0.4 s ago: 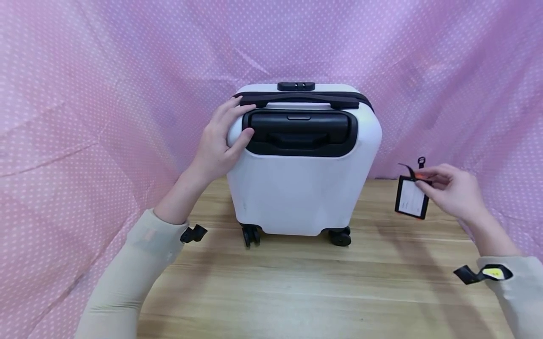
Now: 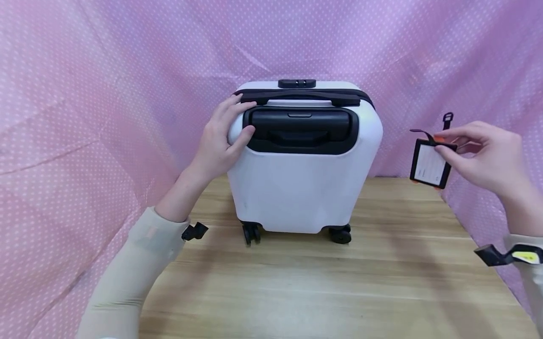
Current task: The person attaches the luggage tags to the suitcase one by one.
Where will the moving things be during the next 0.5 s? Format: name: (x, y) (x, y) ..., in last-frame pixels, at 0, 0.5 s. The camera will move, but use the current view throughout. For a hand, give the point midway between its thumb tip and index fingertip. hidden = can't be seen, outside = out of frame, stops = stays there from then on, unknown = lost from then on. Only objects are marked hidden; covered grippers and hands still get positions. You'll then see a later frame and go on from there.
orange luggage tag with black strap: (431, 165) (430, 137)
right hand: (443, 142) (449, 105)

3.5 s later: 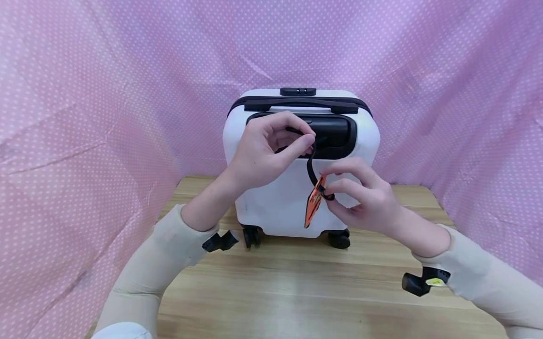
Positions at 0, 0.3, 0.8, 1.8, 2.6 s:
orange luggage tag with black strap: (315, 202) (309, 207) (334, 191) (377, 135) (347, 124)
left hand: (310, 139) (308, 133) (270, 99) (250, 101) (250, 101)
right hand: (326, 193) (326, 195) (352, 168) (380, 96) (347, 90)

